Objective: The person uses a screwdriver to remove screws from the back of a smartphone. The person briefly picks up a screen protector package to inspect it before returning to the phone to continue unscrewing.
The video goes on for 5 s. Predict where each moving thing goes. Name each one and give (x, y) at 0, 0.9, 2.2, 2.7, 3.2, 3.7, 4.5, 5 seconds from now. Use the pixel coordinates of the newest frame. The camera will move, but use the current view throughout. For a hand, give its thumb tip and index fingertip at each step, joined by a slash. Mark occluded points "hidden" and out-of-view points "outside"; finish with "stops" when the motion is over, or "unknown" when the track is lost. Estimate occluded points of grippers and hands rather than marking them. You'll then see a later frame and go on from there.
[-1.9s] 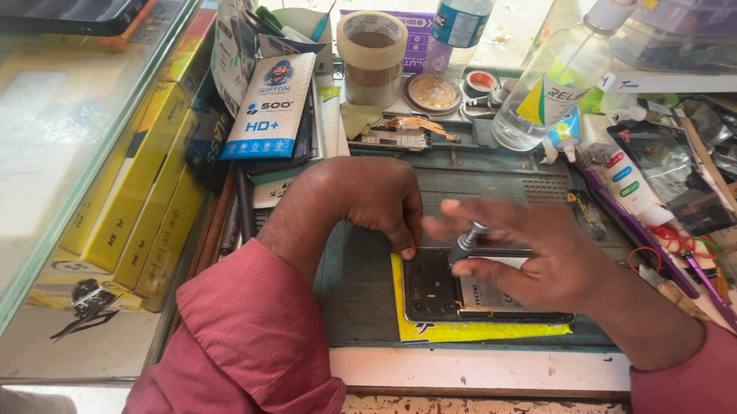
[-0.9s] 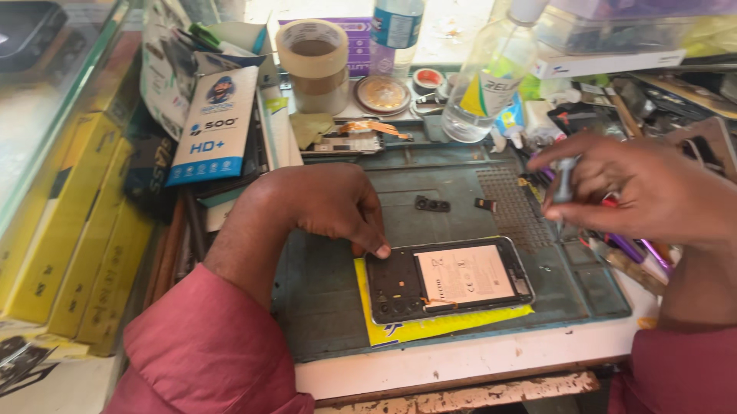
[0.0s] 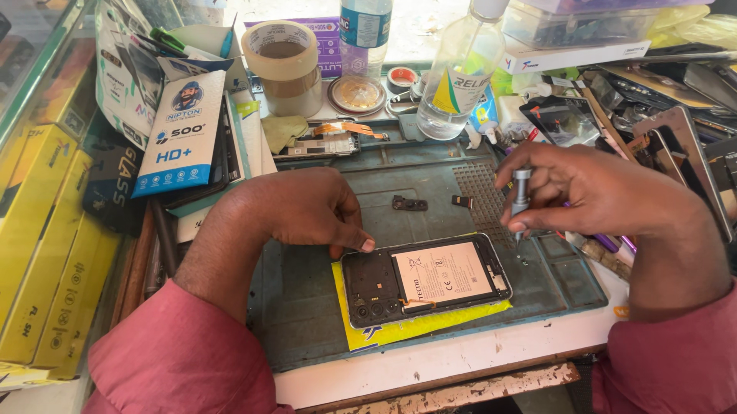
grey precision screwdriver: (521, 202) (484, 158) (479, 173) (529, 188) (546, 188) (563, 190) (560, 201) (533, 209)
left hand: (370, 250)/(347, 250) (422, 232)/(424, 211) (422, 217)/(427, 210) (423, 264)/(417, 222) (419, 281)/(423, 238) (425, 285)/(426, 242) (432, 288)/(451, 230) (427, 286)/(450, 232)
right hand: (517, 228)/(497, 188) (476, 168)/(503, 123) (463, 195)/(490, 145) (515, 208)/(519, 157) (526, 209)/(541, 156) (533, 210)/(561, 157) (530, 222)/(556, 171) (508, 231)/(524, 189)

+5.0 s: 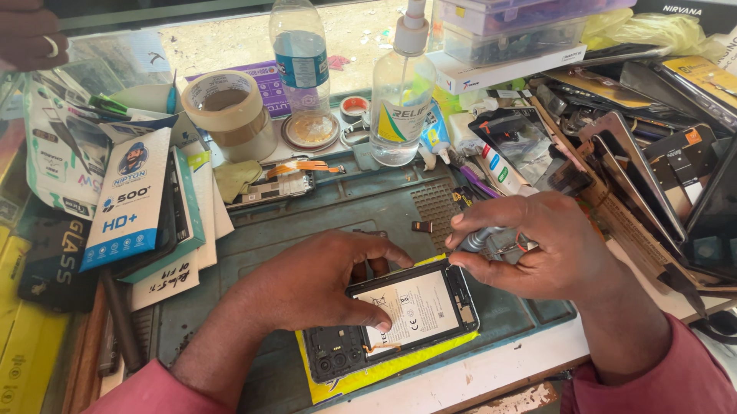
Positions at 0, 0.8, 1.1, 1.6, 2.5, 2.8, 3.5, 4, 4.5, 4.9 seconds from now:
grey precision screwdriver: (476, 239) (470, 239) (470, 233) (470, 235) (456, 236) (457, 240) (517, 187) (491, 214) (488, 215) (484, 219)
right hand: (457, 263)/(462, 222) (454, 268)/(442, 216) (455, 265)/(442, 207) (458, 263)/(444, 209) (466, 258)/(437, 205) (460, 264)/(436, 213) (494, 202)/(495, 150) (480, 237)/(463, 182) (478, 237)/(462, 195) (474, 246)/(460, 202)

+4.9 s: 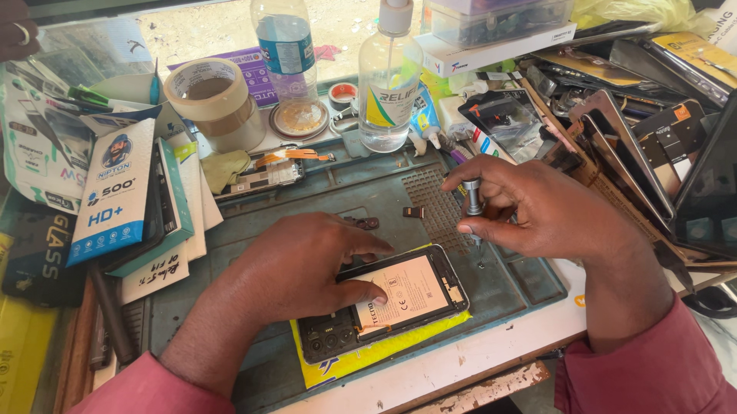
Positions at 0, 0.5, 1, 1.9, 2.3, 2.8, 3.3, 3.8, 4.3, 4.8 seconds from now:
grey precision screwdriver: (473, 202) (486, 231) (479, 214) (474, 196) (475, 193) (472, 190) (471, 192) (465, 202) (455, 205) (453, 209)
left hand: (375, 303)/(386, 254) (376, 295)/(388, 249) (375, 296)/(387, 250) (377, 298)/(389, 251) (377, 294)/(388, 250) (396, 265)/(393, 244) (406, 259)/(400, 239) (400, 252)/(402, 240) (393, 264)/(403, 252) (398, 266)/(404, 257)
right hand: (463, 230)/(449, 186) (466, 225)/(440, 201) (463, 215)/(441, 185) (459, 216)/(454, 172) (463, 214)/(456, 170) (468, 203)/(486, 150) (466, 212)/(483, 152) (459, 219)/(474, 162) (451, 224)/(462, 167) (447, 228)/(456, 173)

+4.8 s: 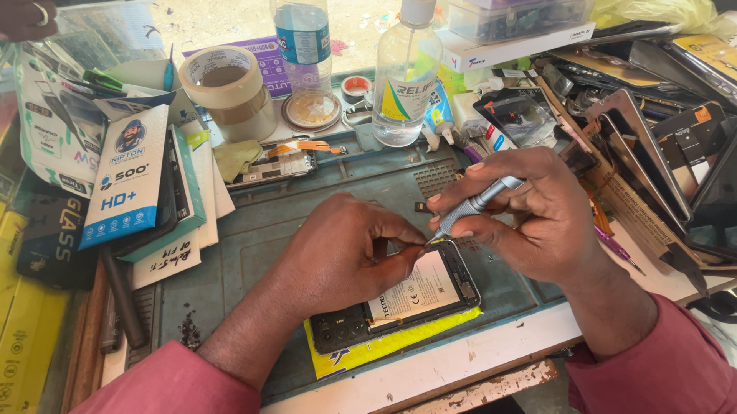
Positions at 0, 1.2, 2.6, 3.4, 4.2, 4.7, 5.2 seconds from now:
grey precision screwdriver: (473, 205) (509, 273) (506, 281) (529, 272) (534, 273) (519, 263) (500, 252)
left hand: (414, 260)/(419, 251) (416, 341)/(413, 251) stops
right hand: (466, 224)/(480, 168) (506, 289)/(525, 230) (502, 299)/(525, 240) (526, 285)/(561, 229) (527, 286)/(568, 229) (512, 279)/(547, 222) (499, 275)/(514, 205)

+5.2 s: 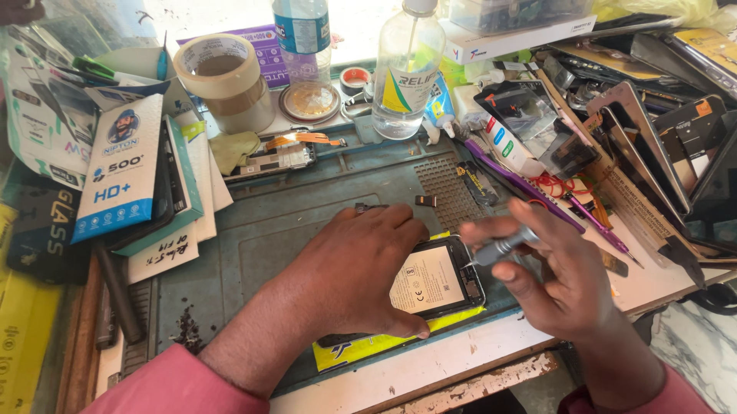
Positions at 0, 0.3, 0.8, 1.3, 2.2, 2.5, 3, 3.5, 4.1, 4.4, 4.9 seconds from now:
grey precision screwdriver: (501, 247) (494, 238) (495, 235) (491, 239) (550, 202) (523, 206) (536, 197) (411, 142) (413, 146) (414, 148) (420, 143)
left hand: (417, 336)/(418, 246) (418, 337)/(417, 248) (418, 337)/(417, 250) (419, 338)/(415, 250) (421, 339)/(416, 248) (429, 320)/(412, 232) (412, 254)/(413, 232) (345, 170)/(359, 179) (363, 221)/(375, 200) (371, 213)/(372, 204) (367, 209)/(373, 199)
right hand: (499, 270)/(516, 200) (480, 261)/(485, 199) (476, 256)/(485, 197) (484, 254)/(487, 193) (524, 208)/(557, 148) (505, 215)/(528, 155) (521, 197)/(555, 138) (402, 146)/(407, 69) (409, 154)/(419, 80) (408, 155)/(419, 81) (413, 154)/(425, 79)

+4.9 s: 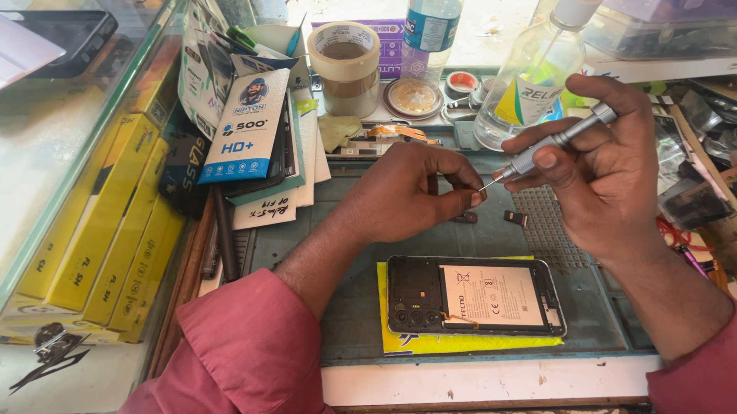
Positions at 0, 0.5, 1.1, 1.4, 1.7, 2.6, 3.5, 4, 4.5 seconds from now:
grey precision screwdriver: (549, 146) (549, 150) (542, 159) (543, 158) (543, 164) (563, 154) (547, 165) (427, 213) (412, 226)
left hand: (473, 201)/(479, 194) (472, 199)/(477, 193) (468, 205)/(474, 203) (469, 209)/(475, 201) (471, 210)/(477, 202) (474, 194)/(482, 195) (436, 216)/(431, 208) (376, 262)/(380, 249) (376, 268)/(380, 249)
right hand: (540, 155)/(573, 82) (539, 159)/(575, 91) (530, 177)/(559, 103) (530, 178)/(559, 105) (524, 180)/(561, 117) (545, 166)/(591, 106) (528, 189)/(565, 118) (424, 232)/(405, 168) (407, 247)/(388, 186)

